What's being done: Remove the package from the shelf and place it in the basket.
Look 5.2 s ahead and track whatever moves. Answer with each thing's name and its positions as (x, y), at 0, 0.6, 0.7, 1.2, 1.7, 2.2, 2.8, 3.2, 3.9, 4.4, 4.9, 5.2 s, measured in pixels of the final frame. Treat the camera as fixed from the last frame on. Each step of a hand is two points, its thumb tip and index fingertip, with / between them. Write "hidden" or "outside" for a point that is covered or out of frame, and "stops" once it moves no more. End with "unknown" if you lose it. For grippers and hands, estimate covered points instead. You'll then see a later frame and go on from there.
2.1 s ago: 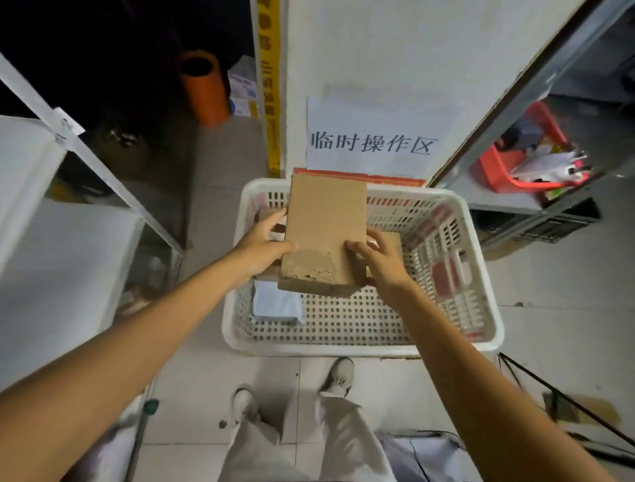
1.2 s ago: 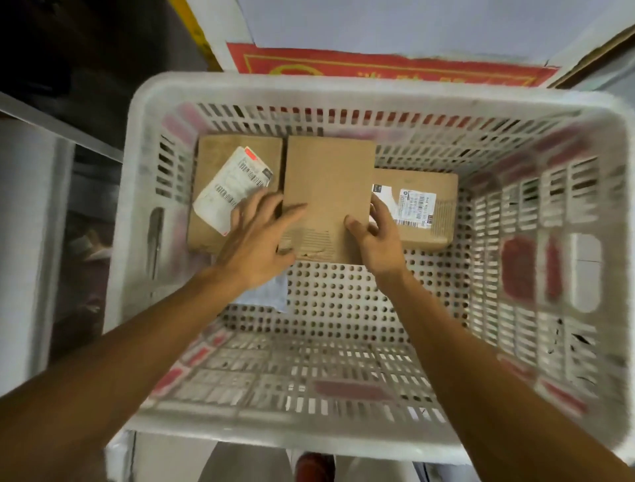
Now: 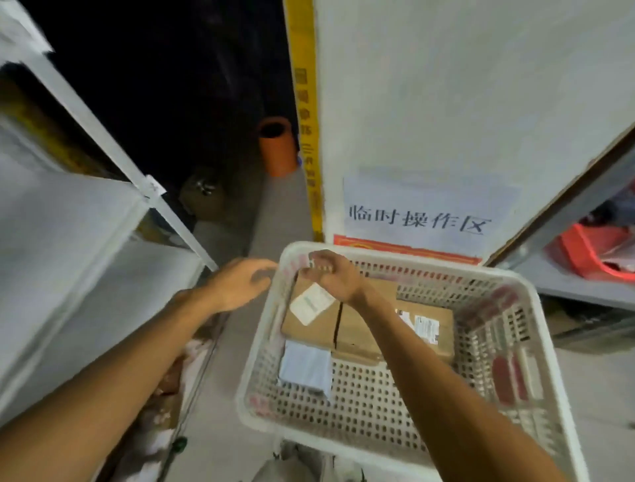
flat cardboard box with white shipping label: hidden hidden hidden hidden hidden hidden hidden hidden hidden hidden outside (213, 453)
right hand: (300, 275)/(308, 263) outside unknown

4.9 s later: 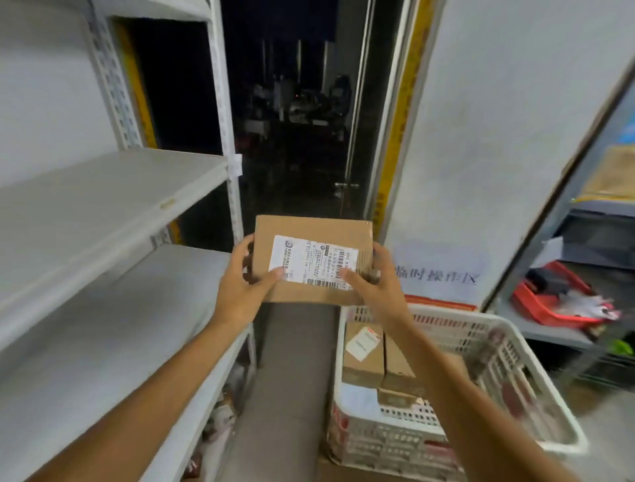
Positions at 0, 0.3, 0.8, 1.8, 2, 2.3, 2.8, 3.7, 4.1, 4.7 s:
flat cardboard box with white shipping label: (313, 260) (416, 318) (468, 348) (434, 401) (432, 410) (420, 417) stops
left hand: (285, 267)/(258, 233) (385, 323)/(364, 289) (440, 347)/(427, 319) (418, 412)/(398, 389) (417, 422)/(399, 395) (403, 437)/(392, 409) (396, 416)/(396, 408) (360, 328)/(356, 307) (164, 307)/(149, 262) unknown
right hand: (340, 268)/(362, 240) (444, 329)/(463, 307) (497, 359)/(509, 346) (454, 407)/(459, 402) (451, 417)/(457, 410) (433, 420)/(441, 414) (435, 414)/(434, 414) (385, 308)/(374, 294) (245, 260)/(222, 227) unknown

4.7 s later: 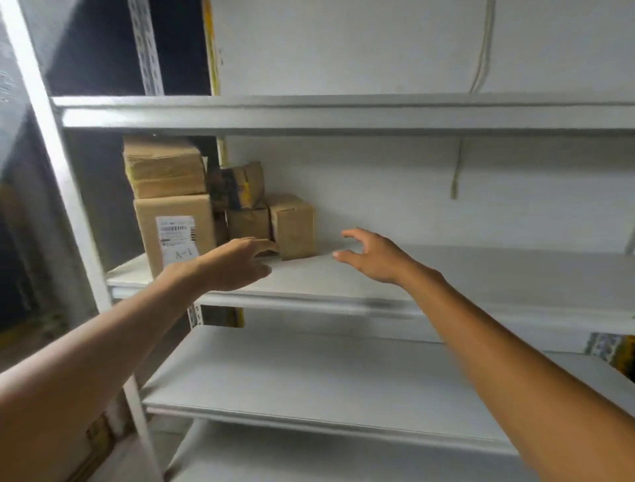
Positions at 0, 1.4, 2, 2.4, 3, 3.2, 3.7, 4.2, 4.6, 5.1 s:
taped cardboard box with white shipping label: (292, 226) (290, 229) (316, 219) (362, 229) (459, 237) (555, 261) outside hidden hidden hidden
left hand: (269, 266)/(281, 244) (285, 224)/(285, 204) (312, 234)/(317, 205) (359, 251)/(346, 232) (434, 246)/(427, 218) (505, 263)/(502, 233) outside unknown
right hand: (332, 252)/(339, 231) (277, 214)/(295, 203) (321, 234)/(336, 215) (377, 262)/(395, 231) (476, 244)/(495, 232) (566, 268)/(592, 258) outside unknown

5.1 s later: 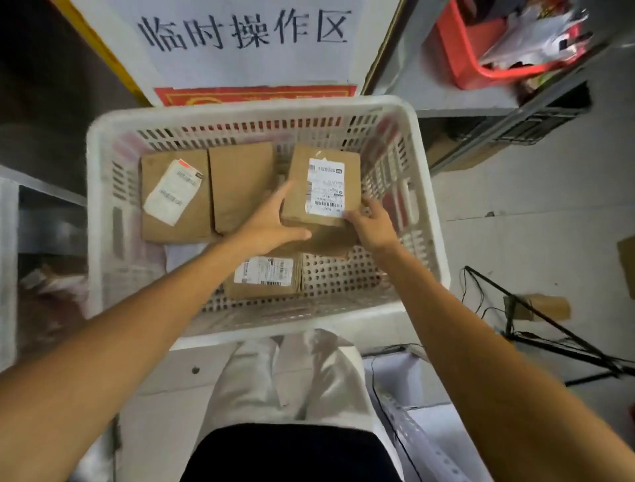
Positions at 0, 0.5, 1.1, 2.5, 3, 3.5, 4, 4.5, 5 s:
taped cardboard box with white shipping label: (322, 194) (313, 179) (313, 180) hidden hidden hidden hidden hidden hidden
left hand: (312, 236)/(299, 181) (302, 220)/(308, 186) (294, 236)/(301, 218) unknown
right hand: (345, 212)/(356, 199) (334, 203)/(342, 185) (339, 207)/(340, 203) unknown

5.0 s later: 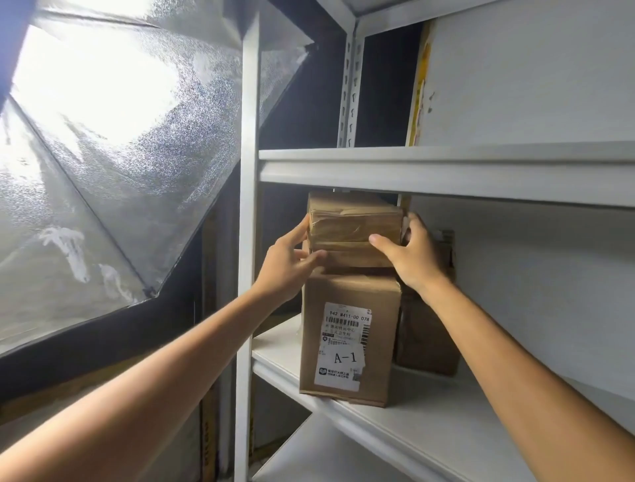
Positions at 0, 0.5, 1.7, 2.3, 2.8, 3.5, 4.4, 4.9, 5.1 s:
worn plain cardboard box: (354, 231) (385, 250) (513, 395) hidden hidden hidden hidden hidden hidden
left hand: (329, 252)/(324, 209) (351, 286)/(339, 224) (489, 466)/(455, 393) unknown
right hand: (369, 236)/(387, 217) (408, 263)/(424, 233) (584, 461)/(607, 438) unknown

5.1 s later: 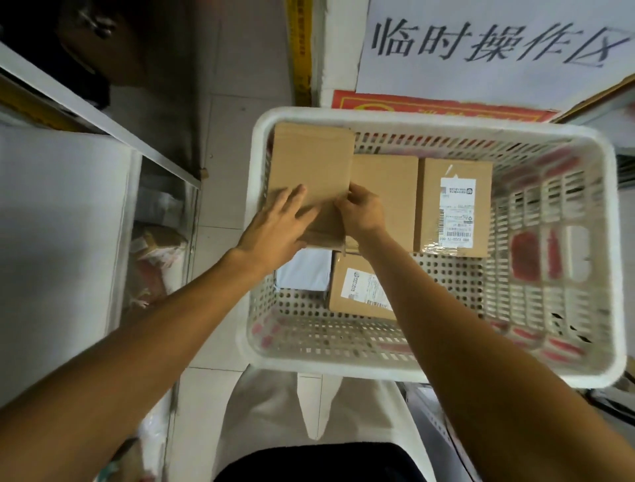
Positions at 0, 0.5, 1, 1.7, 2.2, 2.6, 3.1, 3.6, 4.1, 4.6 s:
left hand: (304, 238)/(317, 200) (256, 279)/(259, 223) unknown
right hand: (342, 201)/(337, 189) (271, 224)/(268, 197) unknown

